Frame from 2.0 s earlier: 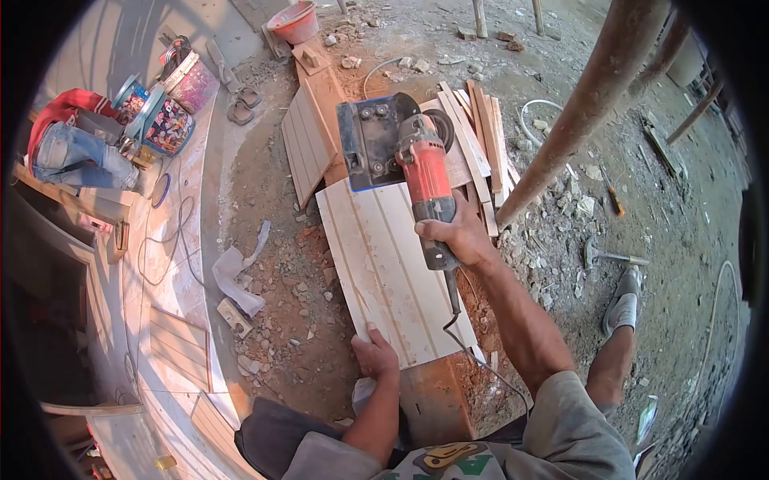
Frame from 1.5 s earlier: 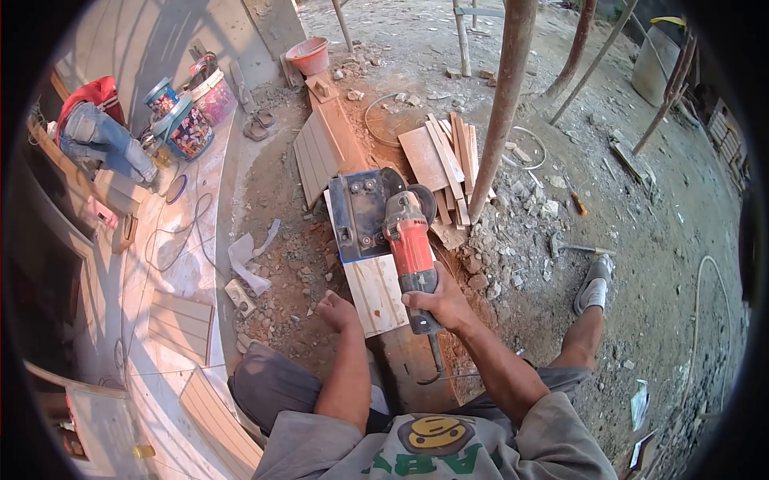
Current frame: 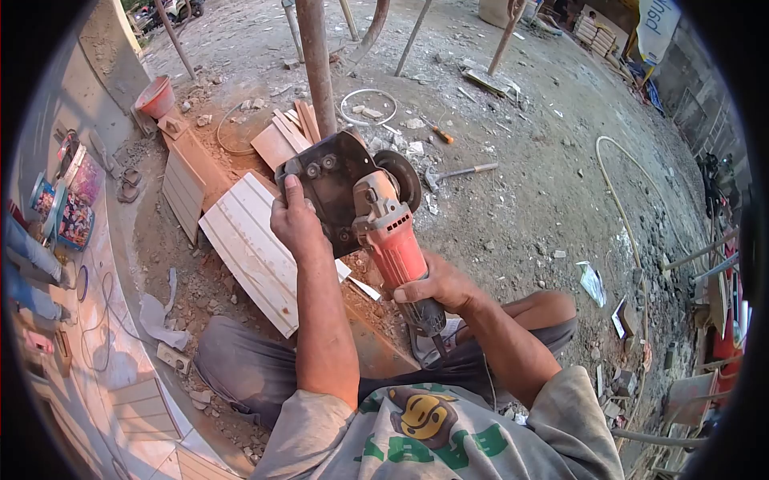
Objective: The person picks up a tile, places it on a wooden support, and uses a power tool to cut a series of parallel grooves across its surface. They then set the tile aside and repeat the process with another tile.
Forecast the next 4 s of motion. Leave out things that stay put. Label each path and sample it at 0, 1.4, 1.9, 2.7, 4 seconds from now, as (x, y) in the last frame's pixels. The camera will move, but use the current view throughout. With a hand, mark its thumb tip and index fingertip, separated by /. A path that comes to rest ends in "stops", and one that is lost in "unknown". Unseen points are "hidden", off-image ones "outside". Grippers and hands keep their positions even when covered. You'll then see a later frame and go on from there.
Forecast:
red angle grinder with black guide plate: (387, 240) (494, 150) (482, 151) (468, 157) (433, 160)
cream tile with tan stripes: (258, 250) (276, 239) (239, 258) (225, 283) (219, 286)
left hand: (288, 175)/(304, 190) (297, 229)/(271, 208) (247, 251)/(229, 249) (212, 276)/(209, 287) (198, 271)/(210, 284)
right hand: (398, 300)/(381, 262) (485, 170)/(480, 182) (482, 170)/(475, 184) (471, 173)/(467, 192) (440, 170)/(442, 191)

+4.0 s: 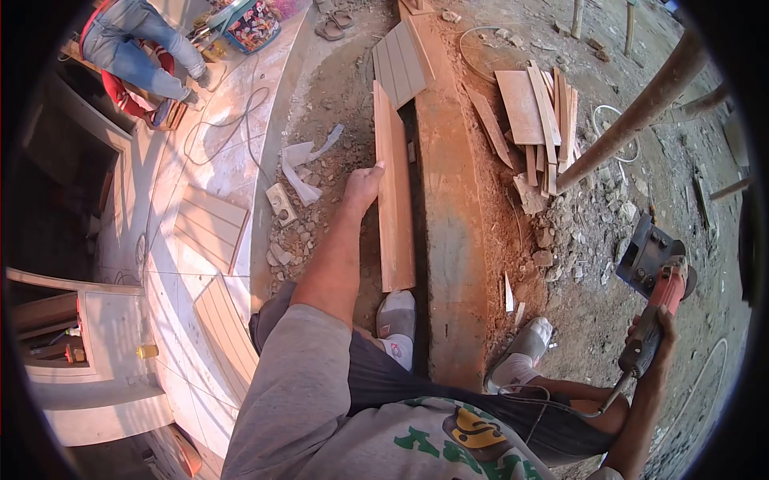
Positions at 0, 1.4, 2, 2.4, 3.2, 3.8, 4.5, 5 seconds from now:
red angle grinder with black guide plate: (667, 286) (651, 266) (660, 270) (667, 270) (669, 264) (677, 270) (672, 281) (671, 280)
cream tile with tan stripes: (394, 192) (398, 185) (335, 152) (229, 177) (204, 370) (212, 358) (230, 325) (242, 345)
left hand: (382, 162)/(382, 179) (395, 140)/(386, 150) (318, 122)/(310, 130) (193, 154)/(186, 165) (183, 372)/(180, 375) (195, 358)/(190, 362) (234, 330)/(227, 329) (260, 335)/(238, 325)
right hand: (666, 303)/(648, 312) (651, 282)/(635, 294) (659, 283)/(642, 295) (669, 266)/(651, 275) (676, 282)/(655, 280) (669, 287)/(656, 284) (679, 284)/(661, 284) (664, 270)/(669, 266)

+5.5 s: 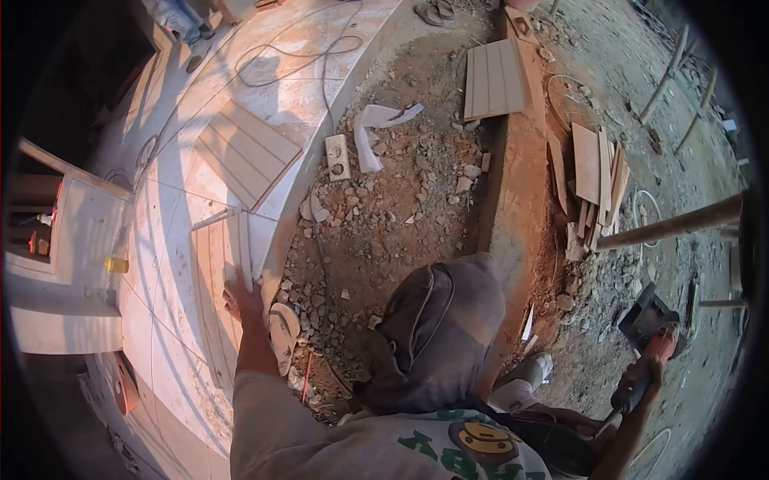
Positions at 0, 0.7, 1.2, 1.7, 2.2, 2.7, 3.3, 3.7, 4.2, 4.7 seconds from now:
red angle grinder with black guide plate: (658, 346) (658, 326) (647, 340) (648, 346) (659, 337) (658, 377) (655, 365) (654, 351) (655, 361) (648, 370)
cream tile with tan stripes: (222, 294) (227, 276) stops
cream tile with tan stripes: (496, 79) (496, 79) (501, 82) (495, 87) (518, 170) (512, 215) (477, 211) (487, 209) (512, 238) (510, 243)
left hand: (259, 284)/(237, 268) (488, 117)/(485, 133) (518, 104)/(523, 115) (511, 115)/(516, 115) (541, 226)/(548, 229) (535, 281)/(538, 298) (438, 211)/(425, 222) (453, 193)/(444, 216) (485, 213)/(470, 233) (482, 220)/(470, 239)
right hand: (657, 357)/(642, 360) (657, 337)/(639, 346) (649, 350)/(623, 361) (646, 359)/(621, 368) (659, 351)/(640, 359) (656, 389)/(637, 391) (653, 378)/(634, 384) (654, 364)/(637, 371) (650, 376)/(634, 381) (640, 391)/(625, 392)

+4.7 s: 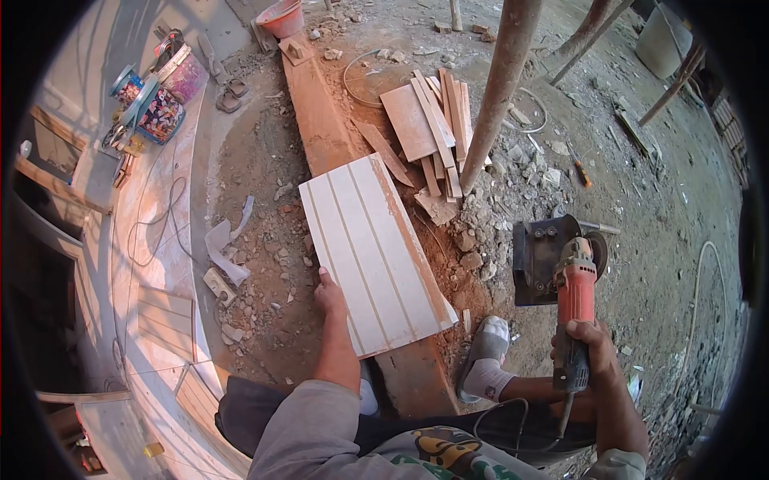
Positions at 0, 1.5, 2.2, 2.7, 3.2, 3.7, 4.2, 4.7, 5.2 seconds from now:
red angle grinder with black guide plate: (576, 288) (433, 310) (395, 207) (365, 153) (363, 149) (383, 145) stops
left hand: (323, 266)/(334, 282) (357, 252)/(370, 269) (340, 180)/(344, 186) (324, 143)/(328, 147) (327, 136)/(329, 139) (322, 226)/(303, 242) (322, 229)/(314, 245) stops
right hand: (574, 325)/(565, 328) (440, 367)/(434, 345) (405, 270)/(427, 251) (384, 199)/(399, 187) (379, 190)/(393, 181) (382, 186)/(393, 178) stops

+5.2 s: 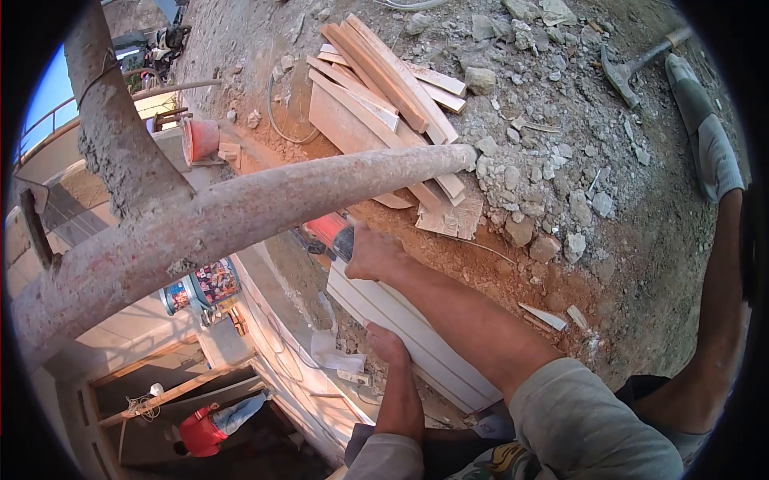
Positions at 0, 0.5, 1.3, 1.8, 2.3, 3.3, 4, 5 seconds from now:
red angle grinder with black guide plate: (326, 229) (326, 230) (330, 231) (331, 232) (333, 233) (336, 236) (340, 239) (347, 245)
right hand: (356, 269)/(366, 235) (356, 269)/(366, 235) (363, 275)/(373, 239) (368, 278)/(376, 242) (371, 282)/(379, 243) (377, 285)/(384, 247) (380, 288)/(389, 253) (388, 296)/(397, 261)

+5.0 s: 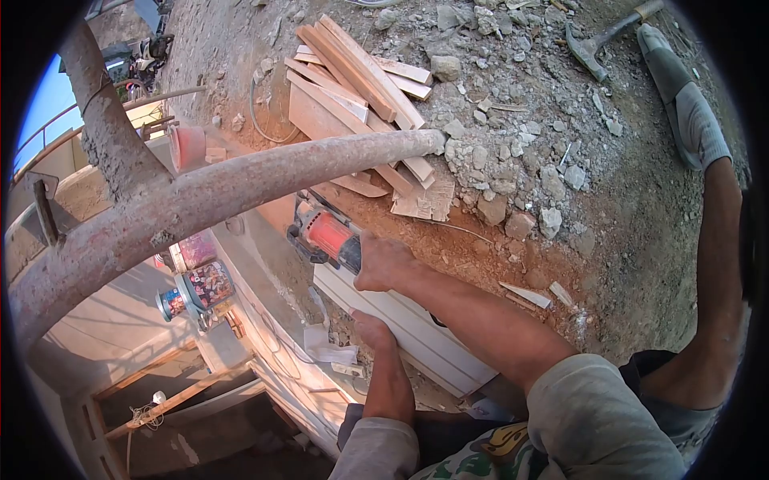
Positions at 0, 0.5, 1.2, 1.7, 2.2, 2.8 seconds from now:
red angle grinder with black guide plate: (324, 233) (329, 237) (334, 240) (338, 244) (334, 249) (334, 251)
right hand: (365, 280)/(374, 246) (369, 285)/(378, 250) (374, 290)/(382, 254) (379, 295)/(388, 258) (378, 300)/(388, 256) (376, 300)/(387, 254)

